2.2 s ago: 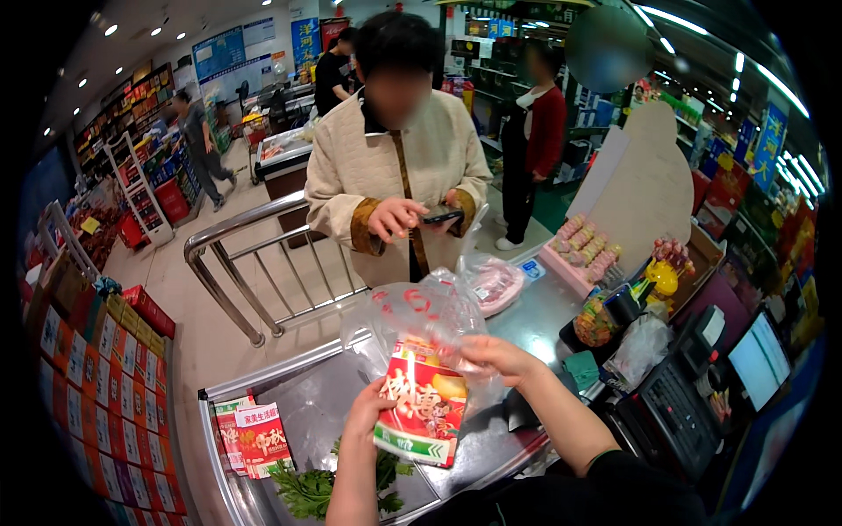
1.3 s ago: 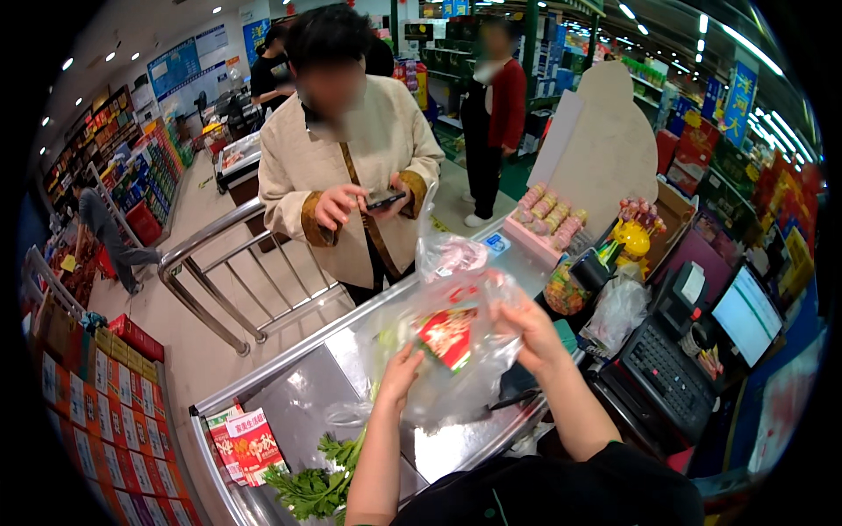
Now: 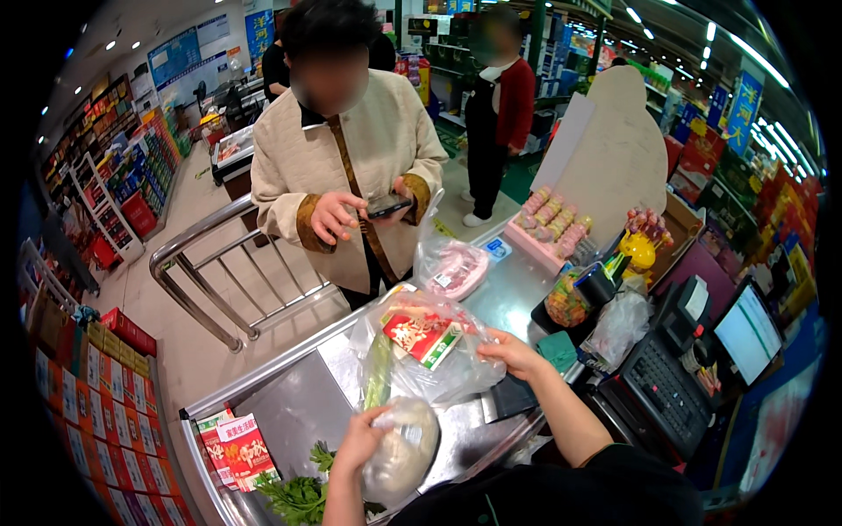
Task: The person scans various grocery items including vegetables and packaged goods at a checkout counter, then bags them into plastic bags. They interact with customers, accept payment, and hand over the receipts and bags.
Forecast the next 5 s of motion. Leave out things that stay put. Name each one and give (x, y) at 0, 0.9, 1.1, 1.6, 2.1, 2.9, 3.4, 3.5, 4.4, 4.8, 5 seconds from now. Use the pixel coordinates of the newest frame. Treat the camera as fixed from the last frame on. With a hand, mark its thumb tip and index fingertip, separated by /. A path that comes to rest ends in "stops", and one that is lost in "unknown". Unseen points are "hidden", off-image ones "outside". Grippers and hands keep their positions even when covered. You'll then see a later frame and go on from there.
plastic shopping bag with red print: (428, 348) (432, 344) (431, 344) (425, 346) (434, 342) (440, 342) (435, 336) (440, 331) (463, 332) (467, 339) (451, 351)
bag of pale food: (400, 447) (441, 329) (442, 329) (438, 332) (451, 325) stops
leafy celtuce stalk: (368, 410) (364, 425) (365, 429) (326, 460) (409, 423) (440, 412) stops
bagged tray of meat: (455, 270) (455, 270) (455, 270) (455, 270) (455, 270) (455, 270) (455, 270) (455, 270) (464, 270) (497, 248) (500, 241)
left hand: (393, 426)/(391, 409) (379, 427)/(352, 411) (376, 441)/(351, 421) (328, 507)/(306, 486) (408, 447)/(396, 427) (406, 384)/(382, 375) (370, 372)/(354, 357) (376, 351)/(360, 331) (443, 259)/(440, 262) (478, 224)/(483, 225) (465, 219)/(467, 225)
right hand: (479, 351)/(467, 336) (471, 333)/(468, 315) (468, 336)/(467, 318) (462, 343)/(465, 327) (466, 382)/(462, 370) (490, 338)/(480, 335) (477, 357)/(493, 316) (480, 367)/(500, 326) (503, 370)/(503, 366) (519, 347)/(511, 352) (521, 340)/(514, 341)

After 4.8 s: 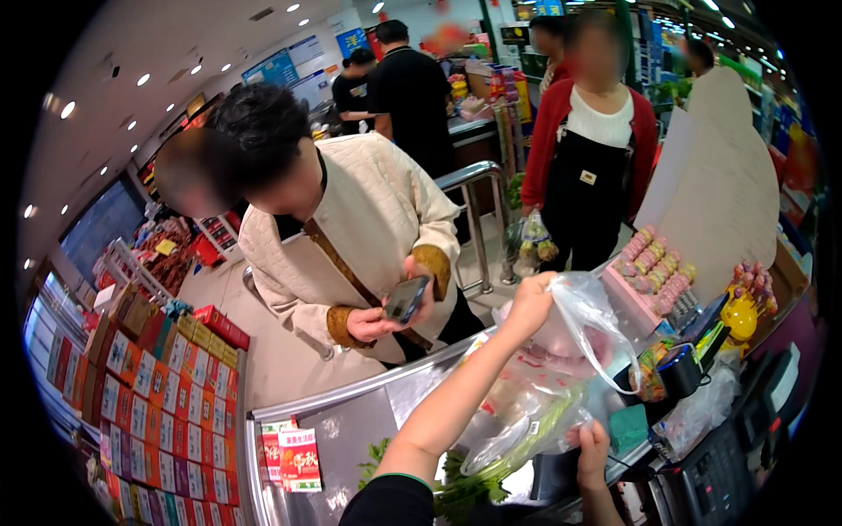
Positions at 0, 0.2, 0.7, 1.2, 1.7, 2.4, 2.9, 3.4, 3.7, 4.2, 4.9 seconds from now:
plastic shopping bag with red print: (533, 408) (513, 416) (514, 397) (531, 391) (519, 381) (521, 380) (523, 390) (458, 408) (446, 425) stops
bagged tray of meat: (572, 329) (547, 357) (460, 474) (531, 396) (541, 376) (460, 431) stops
left hand: (563, 288)/(568, 289) (529, 302)/(533, 306) (418, 439)/(430, 440) (503, 385)/(501, 369) (537, 375)/(539, 368) (461, 424)/(451, 406) (441, 455)/(448, 442) (355, 451)/(351, 453) (344, 480)/(344, 481) (362, 460)/(373, 460) (571, 484)/(577, 465)
right hand: (584, 427)/(574, 430) (589, 419)/(580, 419) (569, 421)/(562, 423) (559, 435)/(555, 419) (524, 431)/(535, 405) (508, 383)/(524, 353) (465, 411)/(490, 372) (393, 475)/(395, 437) (416, 485)/(415, 477) (562, 444)/(565, 443) (524, 441)/(530, 435)

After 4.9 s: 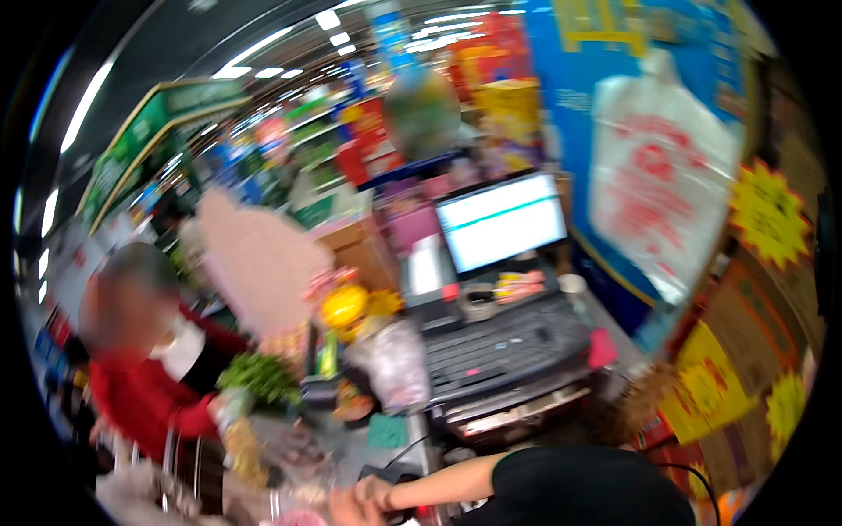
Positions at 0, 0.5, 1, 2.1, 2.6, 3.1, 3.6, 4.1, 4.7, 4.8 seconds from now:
left hand: (378, 496)/(365, 486) (394, 482)/(375, 471) (390, 480)/(371, 472) (390, 474)/(373, 464) (407, 482)/(387, 470) (408, 484)/(386, 471) (406, 487)/(384, 476) outside unknown
right hand: (353, 507)/(351, 501) (369, 497)/(368, 490) (372, 502)/(370, 495) (375, 496)/(375, 486) (374, 498)/(375, 488) (373, 498)/(373, 487) (371, 498)/(374, 488) stops

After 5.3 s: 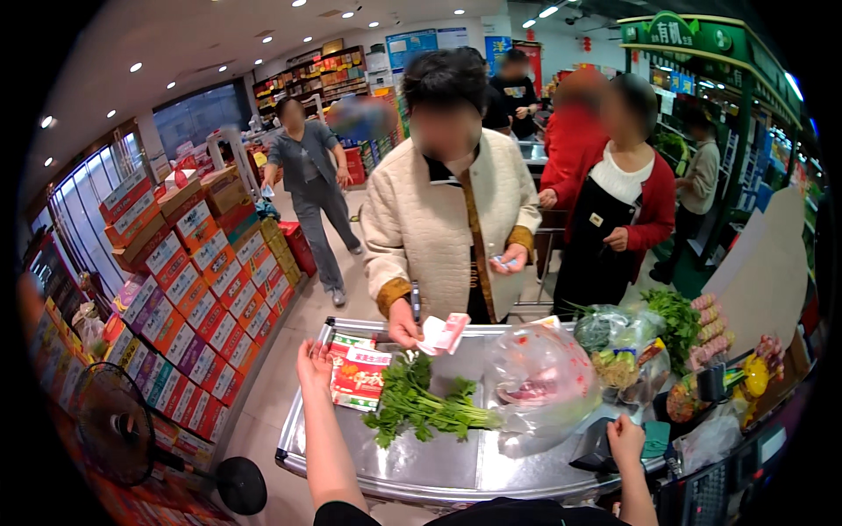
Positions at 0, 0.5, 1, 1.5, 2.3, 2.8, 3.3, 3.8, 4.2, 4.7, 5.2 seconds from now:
blue banknote: (267, 192) (267, 192) (284, 308) (377, 396) (640, 525) outside hidden outside outside hidden hidden
left hand: (302, 340)/(310, 340) (250, 292)/(260, 304) (292, 295)/(295, 293) (521, 405)/(517, 416) (608, 518)/(609, 510) outside outside outside outside (596, 524)/outside (433, 338)/(456, 344)
right hand: (611, 425)/(618, 430) (622, 429)/(629, 434) (621, 463)/(628, 470) (675, 523)/(681, 525) outside outside outside outside outside outside unknown

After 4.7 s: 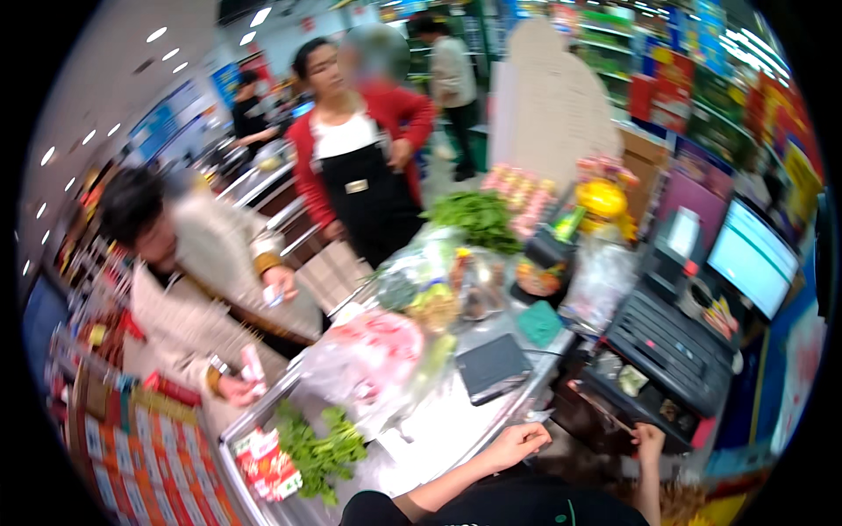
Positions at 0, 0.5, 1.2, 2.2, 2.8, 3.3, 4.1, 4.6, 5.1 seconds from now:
pink 100-yuan banknote: (251, 370) (251, 370) hidden (529, 402) (530, 383) (517, 399) (515, 398) (517, 392) (563, 433)
left hand: (545, 440)/(545, 442) (261, 408)/(285, 397) (453, 344)/(453, 334) (510, 369)/(537, 369) (483, 374)/(505, 365) (475, 375)/(488, 363) (509, 390)/(531, 382) (527, 382)/(538, 368) (590, 432)/(609, 407)
right hand: (642, 426)/(637, 427) (693, 421)/(696, 415) (688, 440)/(694, 431) (542, 429)/(545, 429) (560, 387)/(559, 389) (531, 415)/(526, 410) (526, 432)/(516, 415) (550, 410)/(551, 402) (613, 410)/(611, 401)

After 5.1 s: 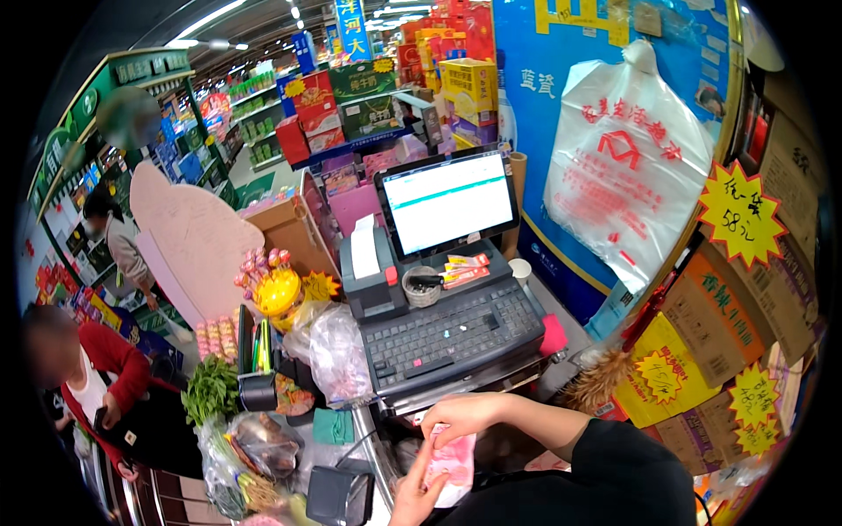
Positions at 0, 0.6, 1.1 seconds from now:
pink 100-yuan banknote: (450, 463) (391, 445) (340, 430)
left hand: (445, 474)/(434, 447) (383, 456)/(376, 444) (350, 441)/(327, 423)
right hand: (439, 447)/(432, 441) (423, 296)/(416, 286) (433, 286)/(425, 279)

